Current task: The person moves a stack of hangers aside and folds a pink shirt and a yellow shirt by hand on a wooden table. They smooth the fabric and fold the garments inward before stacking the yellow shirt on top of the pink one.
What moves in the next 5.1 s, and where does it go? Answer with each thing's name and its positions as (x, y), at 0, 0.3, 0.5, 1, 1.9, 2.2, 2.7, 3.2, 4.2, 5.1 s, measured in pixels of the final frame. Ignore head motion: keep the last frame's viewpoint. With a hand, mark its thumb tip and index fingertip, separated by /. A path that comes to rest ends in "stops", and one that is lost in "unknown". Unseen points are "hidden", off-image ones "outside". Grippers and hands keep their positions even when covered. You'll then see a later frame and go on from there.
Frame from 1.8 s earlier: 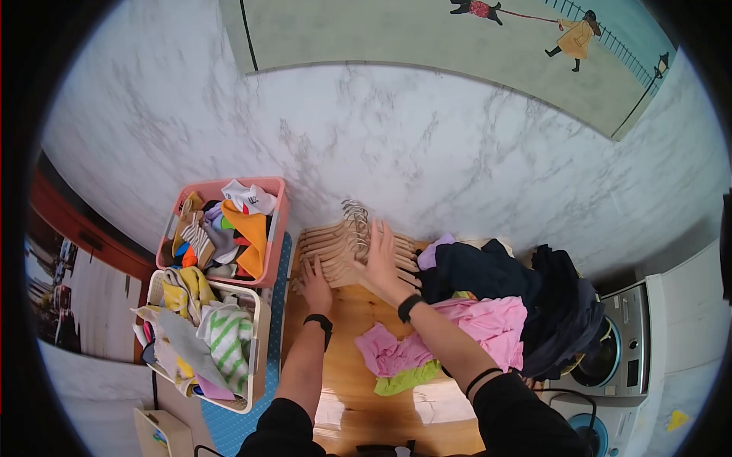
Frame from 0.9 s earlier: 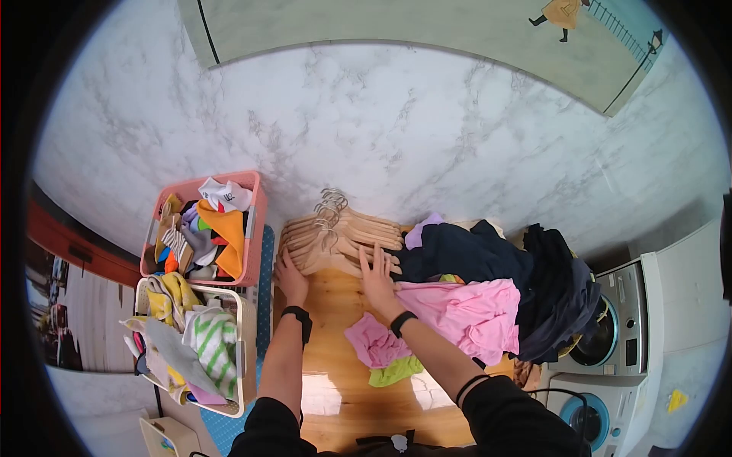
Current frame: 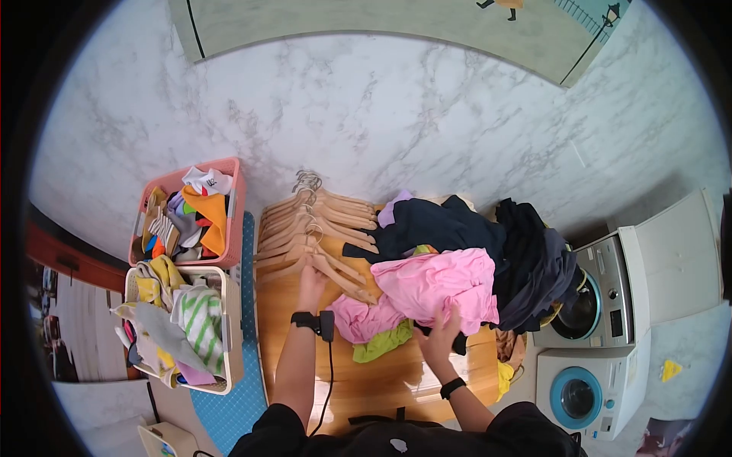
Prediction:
small bunch of wooden hangers: (311, 251) (306, 234) (305, 233) (307, 234) (306, 235) (309, 232) (311, 236) (305, 256) (304, 344) (304, 344)
large pink T-shirt: (440, 288) (440, 288) (440, 288) (441, 278) (501, 330) (429, 347) (406, 342) (407, 349) (376, 423) (357, 448)
small pink garment: (364, 319) (360, 299) (359, 264) (355, 277) stops
small yellow-green garment: (383, 343) (378, 328) (351, 288) (361, 305) stops
left hand: (308, 254)/(318, 254) (299, 236)/(310, 231) (309, 240)/(315, 238) (315, 244)/(314, 243) (319, 240)/(323, 239) (317, 232)/(318, 235) (331, 237)/(336, 246) (335, 268)/(332, 270) (347, 424)/(355, 410) (341, 455)/(344, 441)
right hand: (418, 330)/(439, 306) (354, 330)/(351, 306) (348, 280)/(350, 261) (431, 316)/(437, 299) (499, 337)/(515, 334) (437, 372)/(440, 363) (385, 360)/(385, 357) (390, 364)/(388, 354) (394, 430)/(397, 424) (360, 440)/(359, 416)

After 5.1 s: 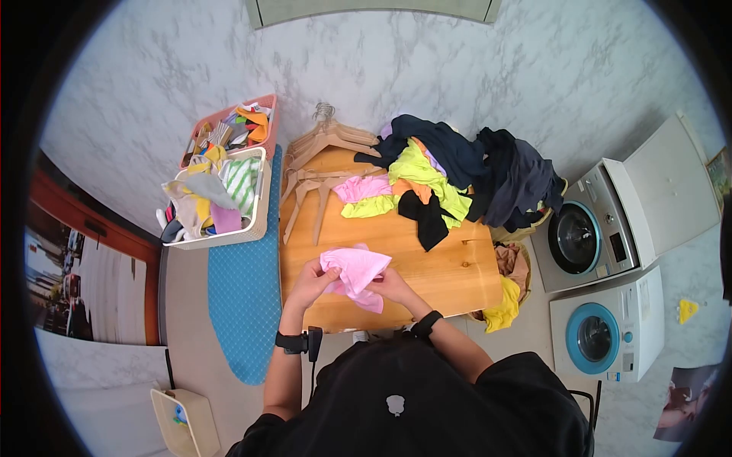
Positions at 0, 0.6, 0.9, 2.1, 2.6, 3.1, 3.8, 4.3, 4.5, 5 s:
large pink T-shirt: (356, 273) (376, 265) (380, 267) (386, 275) (398, 289) (426, 263) (425, 215) (487, 256) (474, 239) (360, 285)
left hand: (339, 268)/(344, 260) (324, 233)/(334, 230) (343, 233)/(350, 232) (367, 268)/(364, 241) (365, 272)/(366, 264) (317, 247)/(313, 244) (295, 206)/(301, 190) (425, 296)/(402, 305) (391, 288)/(383, 294) (323, 331)/(316, 339)
right hand: (361, 284)/(361, 265) (411, 268)/(419, 259) (438, 249)/(440, 246) (423, 272)/(422, 264) (442, 268)/(437, 259) (527, 237)/(519, 228) (555, 211)/(551, 192) (620, 186)/(609, 166) (537, 134)/(522, 124) (374, 262)/(364, 241)

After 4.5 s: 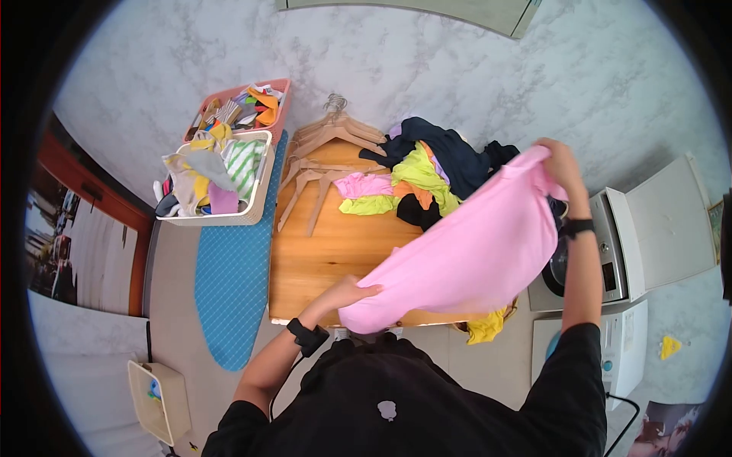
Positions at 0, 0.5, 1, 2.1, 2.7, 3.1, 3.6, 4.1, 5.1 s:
large pink T-shirt: (471, 254) (350, 282) (370, 283) (386, 262) (379, 272) (376, 278) (376, 278) (374, 281) (374, 275)
left hand: (382, 291)/(373, 296) (307, 324)/(299, 331) (324, 288)/(325, 263) (333, 250)/(325, 213) (322, 285)/(301, 266) (292, 327)/(292, 329) (309, 336)/(300, 329) (295, 318)/(295, 326) (297, 312)/(298, 310)
right hand: (548, 157)/(535, 145) (367, 262)/(360, 240) (421, 306)/(410, 273) (433, 249)/(427, 224) (436, 316)/(449, 316) (440, 321)/(448, 323) (441, 321)/(452, 324) (445, 329)/(454, 330) (446, 305)/(445, 306)

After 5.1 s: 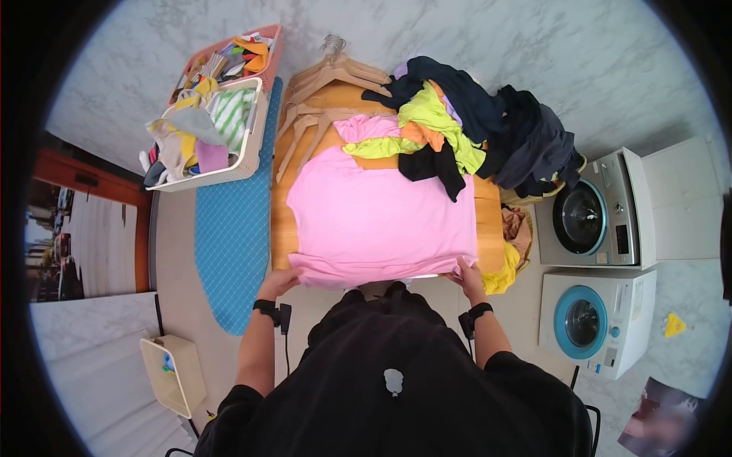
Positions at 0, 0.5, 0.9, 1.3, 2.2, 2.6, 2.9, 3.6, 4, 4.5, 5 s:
left hand: (301, 268)/(302, 265) (292, 274)/(295, 279) (291, 260)/(293, 256) (310, 241)/(306, 228) (321, 251)/(317, 240) (308, 283)/(306, 277) (302, 280)/(300, 275) (329, 231)/(334, 217) (324, 206)/(318, 197) (310, 272)/(296, 266) (292, 269)/(285, 259)
right hand: (460, 256)/(459, 257) (469, 276)/(472, 271) (472, 262)/(471, 262) (468, 240)/(478, 240) (470, 266)/(477, 260) (460, 274)/(461, 268) (472, 276)/(470, 272) (459, 241)/(464, 242) (478, 253)/(482, 255) (463, 268)/(473, 269) (473, 266)/(483, 261)

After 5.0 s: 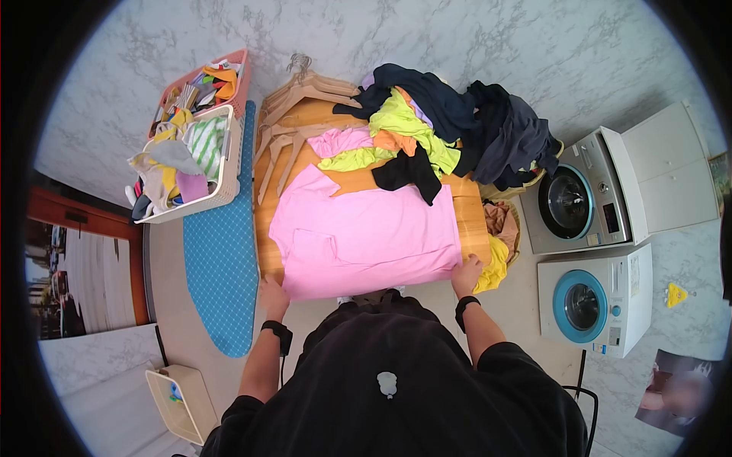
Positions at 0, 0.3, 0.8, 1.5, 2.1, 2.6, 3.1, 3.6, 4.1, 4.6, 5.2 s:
left hand: (281, 288)/(274, 278) (314, 259)/(312, 237) (303, 273)/(291, 233) (300, 186)/(295, 175) (309, 182)/(302, 163) (303, 183)/(294, 181) (303, 266)/(295, 265) (301, 255)/(290, 242) (312, 257)/(305, 221) (326, 231)/(328, 207) (324, 248)/(318, 221)
right hand: (460, 265)/(469, 258) (415, 275)/(413, 254) (419, 282)/(439, 251) (416, 212)/(413, 201) (432, 190)/(436, 176) (440, 195)/(444, 190) (448, 243)/(448, 233) (417, 238)/(428, 218) (397, 254)/(402, 217) (402, 233)/(404, 210) (437, 249)/(455, 234)

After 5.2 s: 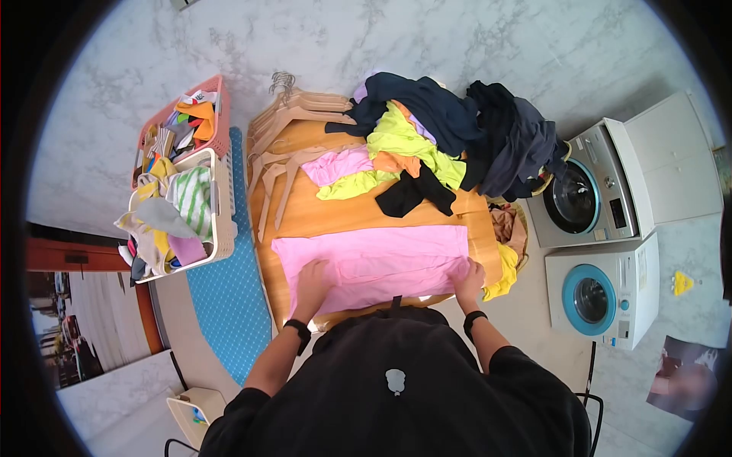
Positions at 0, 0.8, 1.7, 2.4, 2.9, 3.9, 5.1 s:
left hand: (334, 286)/(325, 261) (285, 306)/(283, 302) (284, 307)/(284, 312) (284, 251)/(281, 257) (282, 250)/(279, 258) (282, 246)/(284, 243) (307, 308)/(290, 299)
right hand: (449, 275)/(466, 258) (460, 279)/(471, 271) (453, 287)/(458, 291) (459, 235)/(469, 235) (462, 224)/(468, 228) (463, 223)/(462, 217) (459, 276)/(477, 274)

